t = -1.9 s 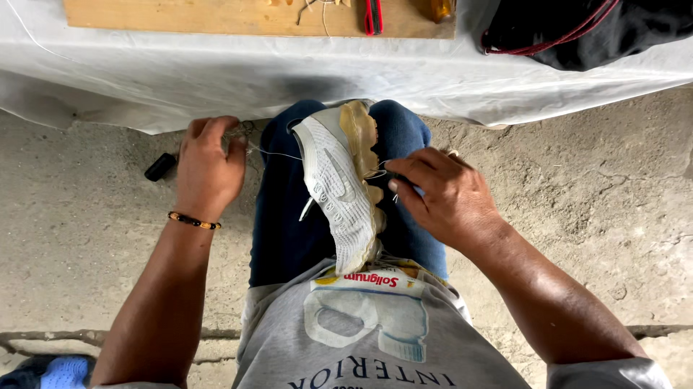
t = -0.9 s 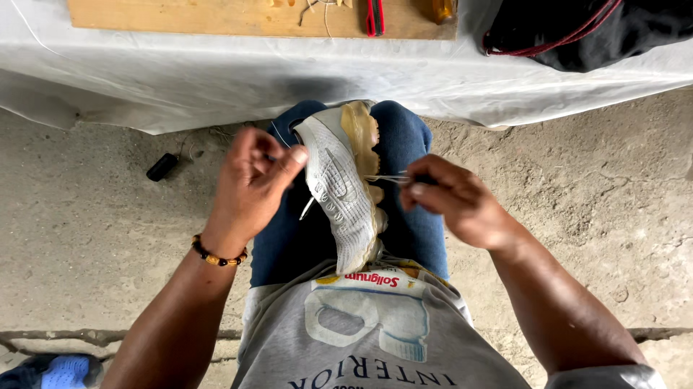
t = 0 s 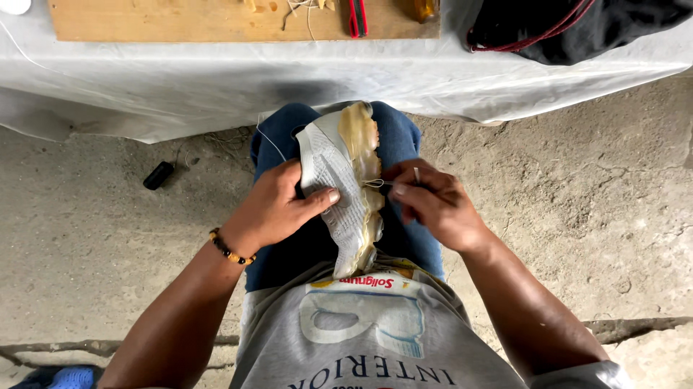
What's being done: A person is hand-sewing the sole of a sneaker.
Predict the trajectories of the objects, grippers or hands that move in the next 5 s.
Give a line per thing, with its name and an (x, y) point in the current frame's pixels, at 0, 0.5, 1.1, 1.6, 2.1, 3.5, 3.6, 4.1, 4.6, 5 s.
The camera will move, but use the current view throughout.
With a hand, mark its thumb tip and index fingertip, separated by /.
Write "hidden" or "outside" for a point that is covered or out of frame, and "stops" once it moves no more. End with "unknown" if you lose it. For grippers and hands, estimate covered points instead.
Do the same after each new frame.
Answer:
black-handled sewing awl: (398, 185) (406, 195) (384, 190) (455, 166) (410, 202) (378, 205) (380, 203) (393, 192) (394, 193) (387, 193)
white sewing thread: (375, 183) (371, 182) (278, 164) (389, 146) (393, 146) (393, 146) (393, 146) (271, 157) (287, 163) (400, 149)
left hand: (338, 192)/(316, 188) (277, 174)/(273, 182) (269, 167)/(245, 165) (281, 157)/(263, 145) (353, 210)/(357, 196) (346, 212)/(350, 202) (349, 211)/(352, 203) (249, 152)/(234, 128) (262, 157)/(267, 157) (337, 188)/(336, 183)
right hand: (397, 189)/(390, 201) (367, 201)/(387, 183) (349, 196)/(377, 200) (439, 165)/(435, 153) (405, 208)/(389, 189) (379, 203)/(376, 202) (373, 203)/(380, 205) (386, 196)/(388, 187) (383, 194)/(392, 189) (375, 195)/(396, 198)

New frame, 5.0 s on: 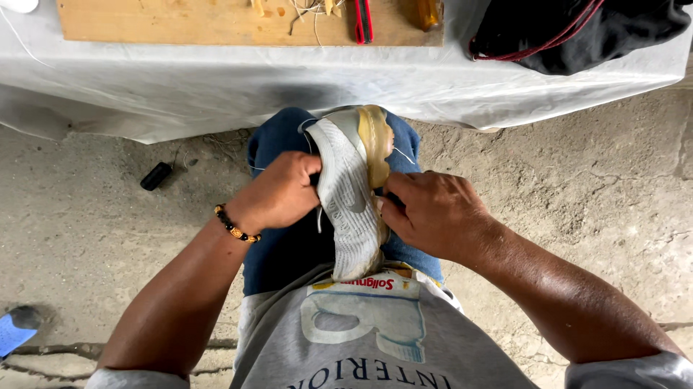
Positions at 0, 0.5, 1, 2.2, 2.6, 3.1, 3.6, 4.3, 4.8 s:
white knit sneaker with tan sole: (352, 189) (347, 190) (340, 188) (333, 187) (334, 188) stops
black-handled sewing awl: (390, 197) (391, 200) (391, 201) (388, 194) (383, 184) stops
white sewing thread: (403, 153) (400, 151) (392, 150) (259, 159) (267, 163) (276, 165) (366, 187) (365, 184) (386, 164)
left hand: (340, 191)/(340, 187) (351, 206)/(353, 195) (339, 199)/(339, 190) (217, 135)/(215, 140) (236, 147)/(221, 127) (272, 148)/(260, 121) (302, 169)/(297, 148) (301, 170)/(296, 149) (300, 166)/(296, 141)
right hand: (378, 199)/(399, 202) (379, 202)/(393, 202) (368, 217)/(381, 206) (372, 208)/(380, 195) (388, 188)/(381, 178) (387, 186)/(382, 175) (384, 187)/(378, 176) (386, 189)/(379, 171) (391, 188)/(387, 178)

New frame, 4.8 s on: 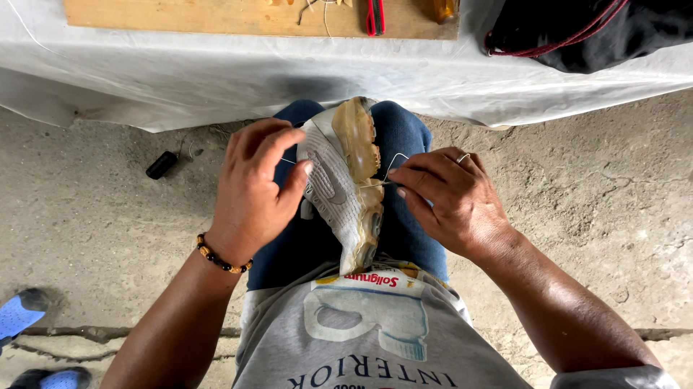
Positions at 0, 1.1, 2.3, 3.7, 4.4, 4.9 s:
white knit sneaker with tan sole: (344, 184) (356, 189) (361, 189) (341, 183) (340, 185) (339, 176)
black-handled sewing awl: (394, 184) (397, 195) (419, 186) (393, 199) (390, 202) (459, 188)
white sewing thread: (394, 160) (385, 153) (381, 171) (372, 188) (278, 158) (392, 186)
left hand: (306, 160)/(301, 134) (351, 172)/(350, 174) (361, 175)/(360, 174) (295, 165)/(296, 176) (255, 143)/(232, 168) (290, 146)/(293, 138)
right hand: (398, 185)/(394, 175) (392, 202)/(386, 183) (413, 196)/(403, 182) (358, 199)/(391, 200) (361, 200)/(389, 209) (422, 182)/(421, 168)

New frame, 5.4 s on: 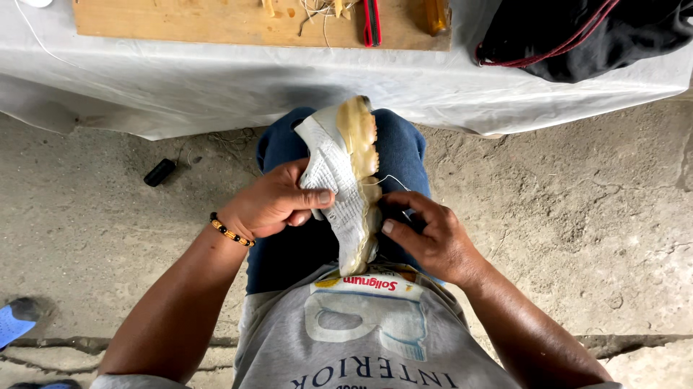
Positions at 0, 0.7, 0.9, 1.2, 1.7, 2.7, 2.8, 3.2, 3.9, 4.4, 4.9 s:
black-handled sewing awl: (413, 217) (401, 209) (400, 210) (387, 208) hidden hidden hidden (381, 195) (372, 189) (366, 190) (403, 184)
white sewing thread: (390, 178) (390, 178) (390, 178) (390, 178) (390, 178) (390, 178) (390, 178) (274, 167) (382, 173) (377, 171) (379, 179)
left hand: (338, 196)/(334, 182) (342, 208)/(341, 206) (342, 209)/(340, 205) (338, 209)/(338, 207) (339, 211)/(333, 214) (340, 211)/(335, 212) (339, 209)/(338, 210) (246, 167)/(250, 166) (315, 191)/(312, 195) (332, 204)/(325, 209) (308, 197)/(321, 198)
right hand: (384, 220)/(382, 200) (389, 212)/(377, 194) (392, 208)/(374, 194) (389, 207)/(374, 197) (383, 201)/(374, 203) (374, 207)/(374, 204) (375, 203)/(376, 200) (380, 200)/(387, 194) (372, 201)/(380, 194) (369, 204)/(375, 200) (366, 196)/(409, 181)

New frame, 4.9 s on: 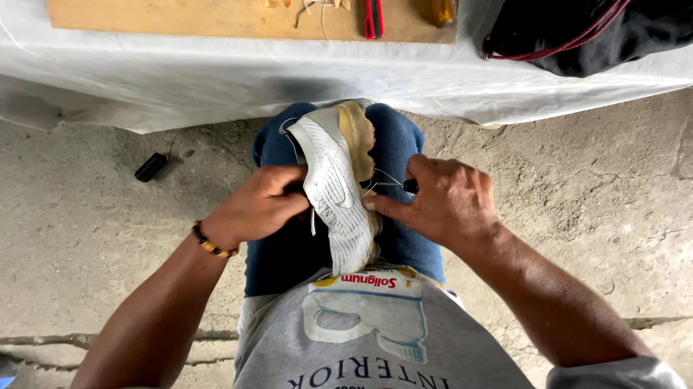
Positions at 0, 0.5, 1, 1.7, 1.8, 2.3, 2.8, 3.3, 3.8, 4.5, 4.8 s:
white knit sneaker with tan sole: (339, 186) (353, 183) (351, 185) (349, 182) (347, 184) (341, 186) (345, 183) (343, 183) (344, 184) (349, 184) (355, 194)
black-handled sewing awl: (408, 186) (424, 215) (430, 219) (458, 205) (455, 197) (406, 199) (401, 203) (401, 205) (394, 186) stops
white sewing thread: (383, 180) (395, 195) (390, 192) (407, 189) (406, 192) (282, 169) (272, 155) (377, 192) (378, 183) (383, 189) (382, 191)
left hand: (310, 201)/(323, 201) (344, 194)/(311, 202) (345, 192)/(311, 199) (347, 189)/(314, 199) (345, 191)/(314, 199) (239, 147)/(229, 140) (340, 192)/(321, 184) (340, 188)/(317, 185) (333, 182)/(294, 165) (333, 177)/(336, 160) (349, 192)/(362, 177)
right hand: (370, 199)/(414, 182) (423, 207)/(408, 212) (420, 220)/(414, 229) (463, 193)/(447, 193) (432, 195)/(429, 196) (390, 218)/(395, 190) (388, 210)/(387, 197) (372, 216)/(390, 200) (391, 188)/(389, 178) (399, 182)/(383, 172) (394, 190)/(382, 180)

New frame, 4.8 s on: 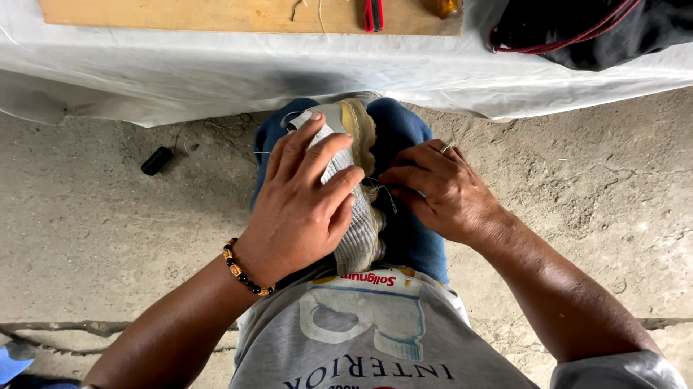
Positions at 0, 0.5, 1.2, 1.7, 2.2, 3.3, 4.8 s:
white knit sneaker with tan sole: (351, 192) (334, 145) (354, 199) (359, 200) (358, 199) (340, 183) (347, 204)
black-handled sewing awl: (388, 186) (434, 207) (402, 195) (417, 190) (451, 182) (394, 199) (441, 179)
white sewing thread: (379, 189) (395, 210) (389, 159) (394, 174) (396, 177) (377, 190) hidden
left hand: (344, 191)/(356, 175) (378, 200)/(370, 211) (369, 167)/(355, 174) (376, 187)/(366, 194) (371, 184)/(366, 188) (317, 188)/(299, 176) (345, 248)/(357, 225)
right hand: (392, 187)/(380, 177) (427, 219)/(410, 212) (393, 199)/(387, 184) (409, 196)/(405, 175) (433, 191)/(429, 176) (370, 203)/(390, 194) (397, 199)/(389, 167)

